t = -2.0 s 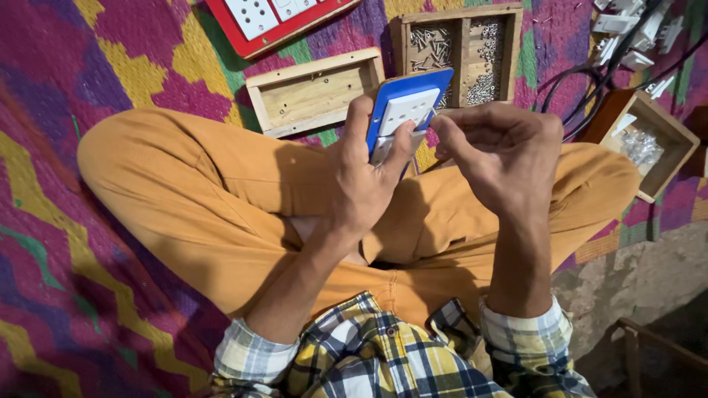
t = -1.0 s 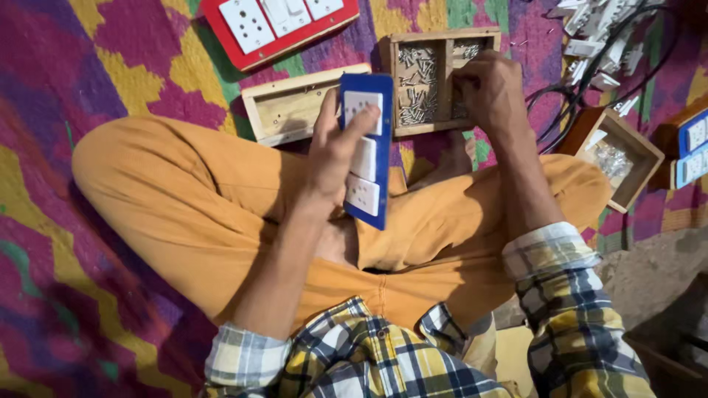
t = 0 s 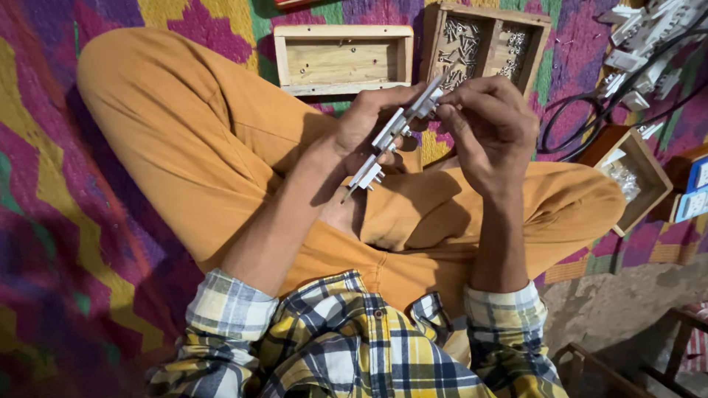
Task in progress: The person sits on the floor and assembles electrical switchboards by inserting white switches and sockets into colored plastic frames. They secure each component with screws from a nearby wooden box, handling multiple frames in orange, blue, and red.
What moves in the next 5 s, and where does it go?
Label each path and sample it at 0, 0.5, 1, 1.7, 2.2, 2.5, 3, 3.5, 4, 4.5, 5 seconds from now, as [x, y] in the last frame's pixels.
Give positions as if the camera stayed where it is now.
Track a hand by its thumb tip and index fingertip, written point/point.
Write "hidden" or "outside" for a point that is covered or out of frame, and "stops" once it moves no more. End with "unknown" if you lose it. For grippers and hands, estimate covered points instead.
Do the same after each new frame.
blue faceplate with white switches and sockets: [394, 132] [397, 134] [393, 140] [408, 94] [417, 89] [420, 92] [406, 98] [409, 105] [415, 115] [415, 110] [400, 118]
left hand: [413, 84]/[429, 109] [418, 92]/[438, 112] [410, 93]/[435, 106] [419, 92]/[405, 54] [420, 90]/[397, 41] [425, 93]/[408, 43] [425, 98]/[402, 57] [396, 86]/[443, 76] [406, 90]/[435, 104] [408, 92]/[424, 111] [401, 98]/[428, 117]
right hand: [447, 107]/[452, 97] [446, 105]/[449, 95] [451, 104]/[451, 97] [456, 95]/[463, 88] [464, 94]/[476, 86] [452, 88]/[462, 81] [523, 71]/[523, 51] [512, 76]/[522, 77] [445, 110]/[444, 104] [446, 102]/[450, 101] [436, 111]/[441, 108]

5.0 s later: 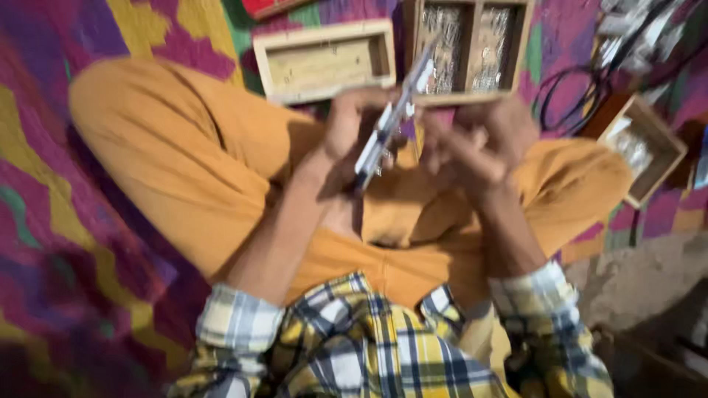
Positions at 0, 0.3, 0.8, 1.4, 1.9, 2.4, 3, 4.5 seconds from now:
blue faceplate with white switches and sockets: [395, 115] [399, 112] [389, 113] [397, 106] [389, 110] [394, 70] [403, 68] [414, 94]
left hand: [393, 95]/[423, 111] [384, 86]/[402, 98] [384, 91]/[412, 103] [383, 78]/[396, 99] [383, 89]/[419, 91] [402, 92]/[367, 30] [416, 90]/[367, 33] [392, 89]/[418, 101]
right hand: [428, 105]/[431, 102] [442, 98]/[423, 93] [423, 97]/[417, 100] [419, 115]/[421, 110] [443, 95]/[427, 93] [451, 81]/[452, 68] [442, 90]/[450, 76] [434, 109]/[430, 102]

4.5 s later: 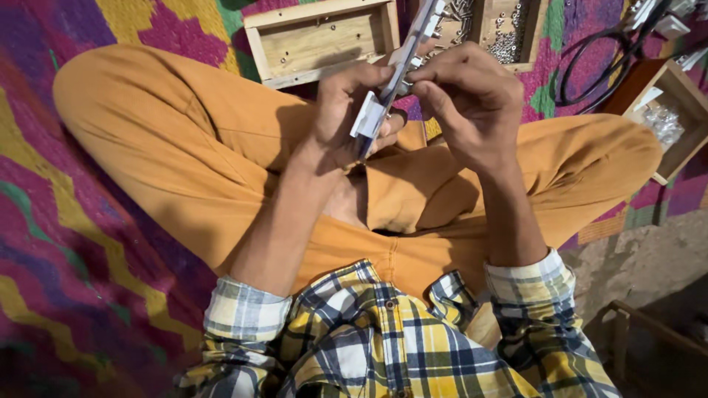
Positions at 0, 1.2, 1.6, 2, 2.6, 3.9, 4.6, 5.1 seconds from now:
blue faceplate with white switches and sockets: [399, 69] [394, 70] [396, 73] [399, 67] [403, 67] [402, 74] [418, 83] [411, 84]
left hand: [375, 65]/[404, 76] [372, 65]/[419, 51] [372, 61]/[406, 78] [378, 68]/[404, 72] [385, 66]/[412, 78] [388, 72]/[405, 88] [395, 83]/[426, 93] [391, 83]/[431, 74]
right hand: [420, 84]/[416, 77] [415, 84]/[404, 70] [420, 70]/[413, 58] [414, 90]/[417, 75] [423, 82]/[424, 75] [417, 98]/[422, 79] [439, 95]/[449, 75] [421, 109]/[427, 96]

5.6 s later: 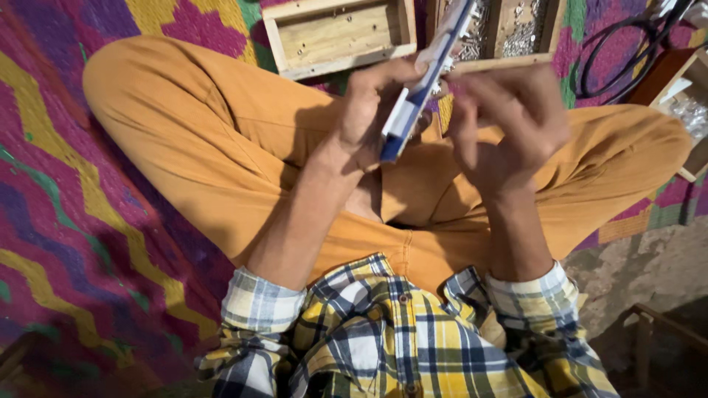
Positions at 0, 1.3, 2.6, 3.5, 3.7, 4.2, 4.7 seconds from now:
blue faceplate with white switches and sockets: [428, 69] [385, 15] [355, 17] [432, 47] [438, 48] [428, 43] [422, 48]
left hand: [409, 63]/[445, 71] [414, 67]/outside [366, 65]/[360, 25] [395, 81]/[422, 70] [394, 79]/[421, 79] [396, 73]/[419, 71] [390, 60]/[419, 73]
right hand: [468, 79]/[464, 68] [443, 52]/[448, 42] [491, 24]/[499, 17] [434, 97]/[464, 78] [437, 97]/[465, 78] [441, 74]/[447, 80] [436, 99]/[436, 84]

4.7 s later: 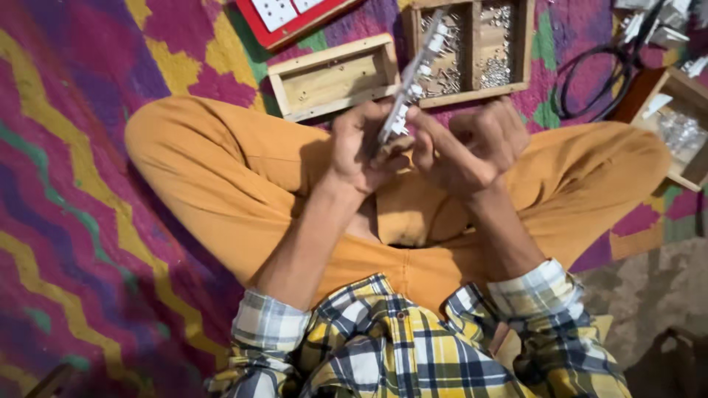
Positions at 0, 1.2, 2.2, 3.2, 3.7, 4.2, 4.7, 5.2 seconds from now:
blue faceplate with white switches and sockets: [412, 80] [245, 37] [333, 52] outside outside stops
shallow wooden switchboard box: [334, 77] [341, 63] [350, 81] outside outside stops
orange faceplate with three cutouts: hidden hidden hidden hidden hidden outside outside [518, 37]
left hand: [384, 92]/[412, 101] [234, 62]/[254, 29] [330, 117]/[307, 1] unknown
right hand: [425, 122]/[422, 108] [378, 84]/[367, 76] [427, 64]/[418, 55] outside outside outside outside [500, 63]/outside

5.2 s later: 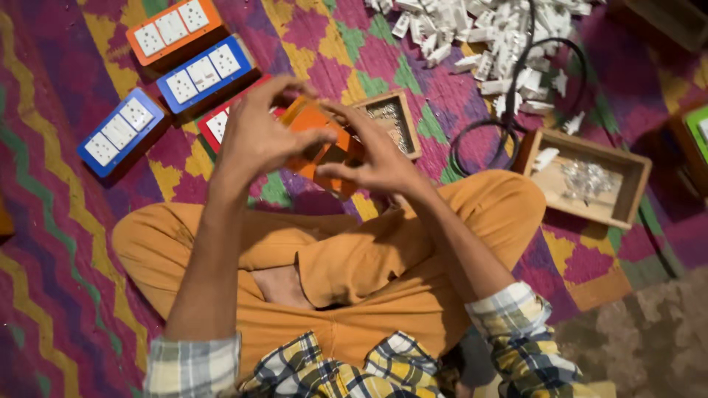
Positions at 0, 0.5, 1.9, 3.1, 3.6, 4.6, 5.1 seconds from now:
shallow wooden switchboard box: [315, 135] [353, 138] [379, 78] stops
orange faceplate with three cutouts: [323, 153] [343, 142] [278, 14] [285, 115] [306, 133] [356, 150] [352, 143]
white socket module: hidden hidden hidden [269, 152] [288, 160] [334, 177] [334, 173]
left hand: [336, 129]/[305, 73] [315, 171]/[298, 134] [243, 38]/[251, 31] [250, 157]/[250, 140] [272, 159]/[275, 136] [328, 176]/[325, 156] [327, 162]/[319, 148]
right hand: [331, 169]/[337, 98] [375, 132]/[348, 122] outside [364, 172]/[348, 162] [350, 166]/[351, 161] [339, 165]/[346, 161] [349, 147]/[358, 144]

